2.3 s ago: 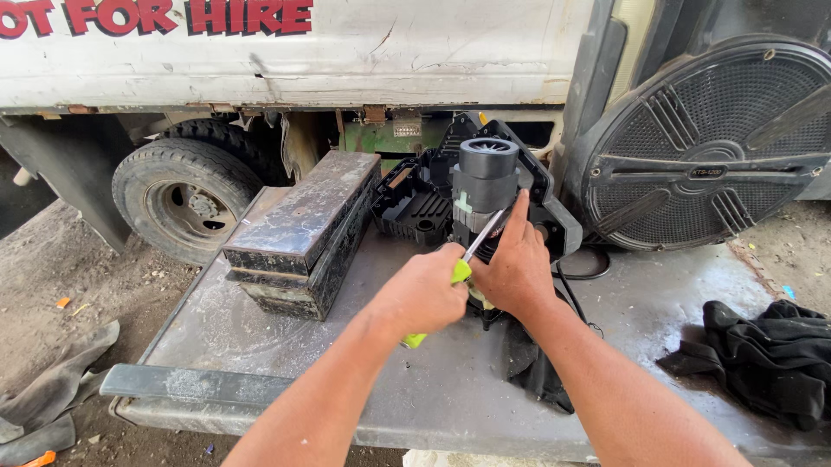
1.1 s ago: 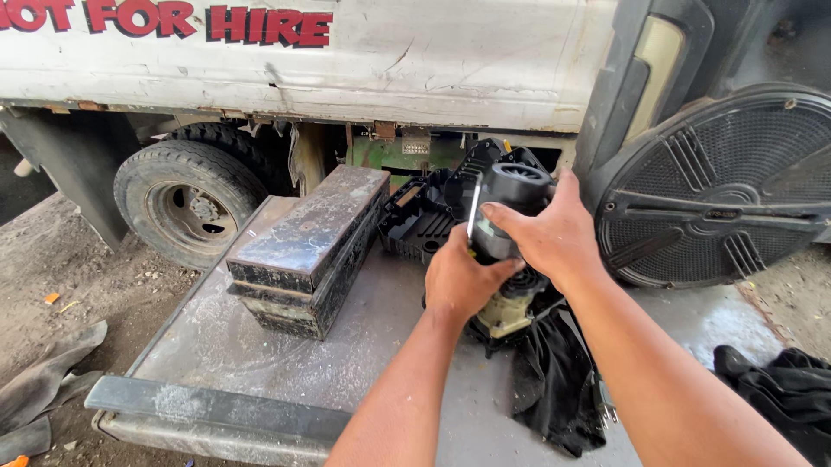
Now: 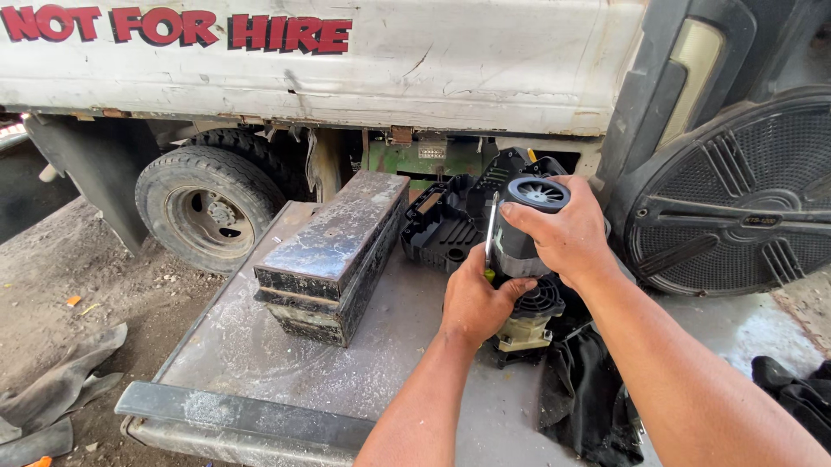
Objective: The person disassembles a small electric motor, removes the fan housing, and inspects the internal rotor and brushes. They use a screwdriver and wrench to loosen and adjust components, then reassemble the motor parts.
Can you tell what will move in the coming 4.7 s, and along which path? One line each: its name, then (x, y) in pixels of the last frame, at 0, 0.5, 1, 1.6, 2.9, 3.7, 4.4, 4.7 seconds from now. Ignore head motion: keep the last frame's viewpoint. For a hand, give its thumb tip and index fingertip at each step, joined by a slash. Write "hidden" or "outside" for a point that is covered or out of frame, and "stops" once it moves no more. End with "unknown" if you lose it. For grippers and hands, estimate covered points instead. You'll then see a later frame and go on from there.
green and black screwdriver: (490, 272) (487, 275) (528, 254) (534, 301) (595, 357) (551, 339) (476, 310) (482, 272)
black plastic fan housing: (530, 218) (526, 217) (533, 200) (534, 209) stops
electric motor with white fan and pump base: (525, 280) (523, 278) (530, 271) (523, 261) (527, 278) stops
left hand: (533, 285)/(500, 249) (524, 285)/(486, 248) (537, 244)/(510, 224) (545, 293)/(526, 280) (599, 349)/(592, 354) (559, 338)/(555, 354) (483, 308)/(478, 307) (482, 277)/(471, 267)
right hand: (511, 209)/(543, 185) (544, 227)/(538, 191) (519, 300)/(552, 220) (521, 289)/(556, 232) (557, 271)/(552, 283) (535, 193)/(526, 186) (518, 214)/(536, 172) (504, 214)/(549, 174)

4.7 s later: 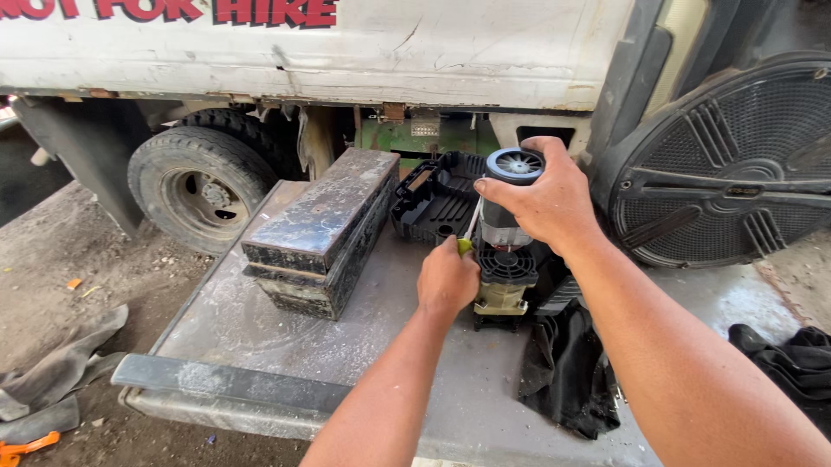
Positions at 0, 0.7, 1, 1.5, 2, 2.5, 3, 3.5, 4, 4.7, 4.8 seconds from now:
green and black screwdriver: (464, 246) (416, 290) stops
black plastic fan housing: (512, 187) (508, 186) (509, 189) (516, 189) (520, 181) (598, 33) (585, 94) (563, 105) (445, 143) (422, 225) (420, 231)
electric motor with white fan and pump base: (505, 249) (503, 244) (504, 244) (505, 247) (505, 243) (508, 234) stops
left hand: (467, 252)/(457, 243) (530, 255)/(487, 218) (537, 253)/(496, 223) (534, 256)/(490, 222) (533, 258)/(491, 221) (532, 255)/(490, 217) (527, 253)/(488, 216) (512, 193)/(450, 136) (458, 173)/(421, 138) (438, 241)/(396, 232) (437, 248)/(396, 241)
right hand: (482, 187)/(528, 146) (479, 179)/(528, 145) (484, 179)/(527, 151) (485, 177)/(518, 149) (492, 166)/(526, 142) (567, 38)/(587, 29) (631, 32)/(604, 55) (579, 58)/(589, 49) (511, 130)/(535, 105) (508, 179)/(522, 160) (510, 179)/(521, 158)

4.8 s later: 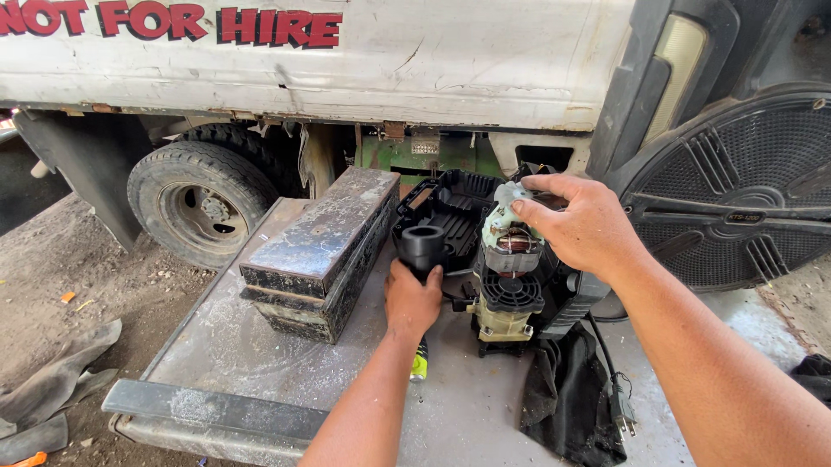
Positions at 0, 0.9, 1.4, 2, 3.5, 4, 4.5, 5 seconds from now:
left hand: (438, 270)/(397, 260) (527, 250)/(496, 195) (532, 255)/(495, 202) (528, 256)/(491, 201) (532, 251)/(493, 201) (533, 251)/(493, 202) (531, 253)/(492, 203) (524, 252)/(492, 205)
right hand: (516, 206)/(526, 184) (536, 234)/(565, 197) (530, 229)/(533, 223) (530, 231)/(527, 226) (543, 247)/(536, 231) (544, 243)/(540, 236) (552, 248)/(547, 234) (544, 245)/(542, 232)

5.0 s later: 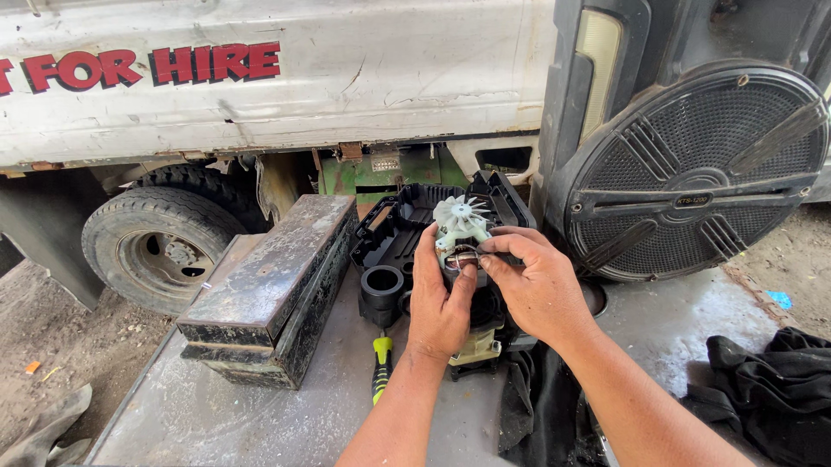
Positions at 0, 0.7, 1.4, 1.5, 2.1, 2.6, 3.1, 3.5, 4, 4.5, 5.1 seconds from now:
left hand: (469, 269)/(432, 224) (463, 272)/(432, 223) (459, 268)/(444, 224) (460, 266)/(446, 225) (465, 269)/(442, 224) (463, 269)/(442, 224) (468, 267)/(443, 224) (468, 272)/(441, 223) (471, 271)/(445, 240) (502, 217)/(479, 187) (501, 185)/(486, 191)
right hand: (486, 259)/(484, 246) (487, 258)/(486, 247) (488, 255)/(487, 245) (488, 257)/(487, 246) (486, 259)/(485, 247) (487, 258)/(484, 248) (487, 258)/(486, 247) (488, 257)/(486, 249) (487, 258)/(487, 249) (487, 266)/(491, 248) (468, 273)/(477, 249)

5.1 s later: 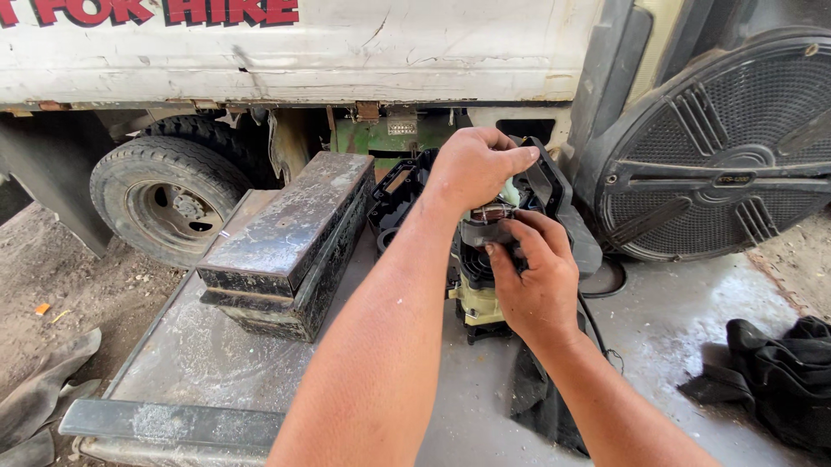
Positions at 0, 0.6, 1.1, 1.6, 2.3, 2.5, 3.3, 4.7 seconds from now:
left hand: (534, 154)/(514, 160) (514, 139)/(503, 158) (517, 141)/(506, 160) (525, 145)/(513, 161) stops
right hand: (494, 243)/(505, 219) (495, 238)/(496, 214) (494, 238)/(496, 217) (499, 234)/(500, 220) (505, 228)/(512, 222) (506, 226)/(514, 219) (504, 225)/(514, 219) (501, 235)/(506, 222)

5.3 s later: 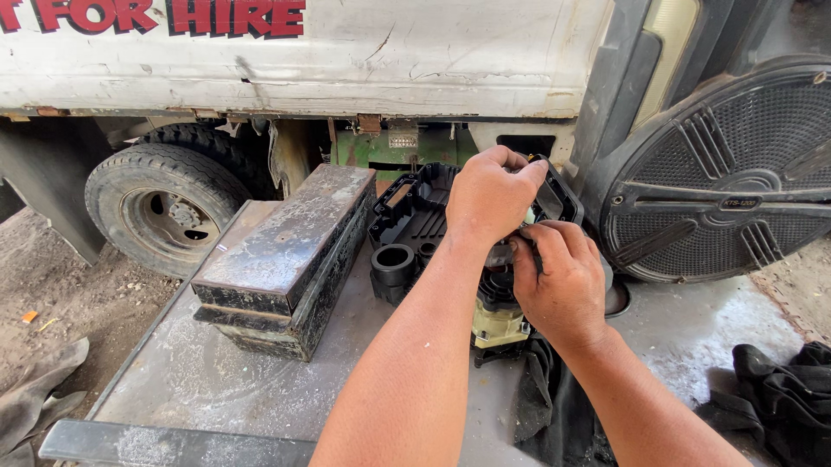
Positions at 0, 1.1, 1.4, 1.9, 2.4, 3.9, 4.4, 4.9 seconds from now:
left hand: (542, 164)/(529, 175) (469, 222)/(475, 195) (496, 250)/(474, 201) (499, 247)/(474, 200) (498, 249)/(473, 201) (492, 249)/(472, 201) (489, 239)/(478, 201) (484, 236)/(474, 198)
right hand: (519, 242)/(526, 231) (516, 241)/(516, 227) (512, 235)/(513, 226) (515, 237)/(514, 229) (517, 243)/(512, 226) (500, 242)/(497, 229) (507, 238)/(503, 234) (503, 234)/(502, 221)

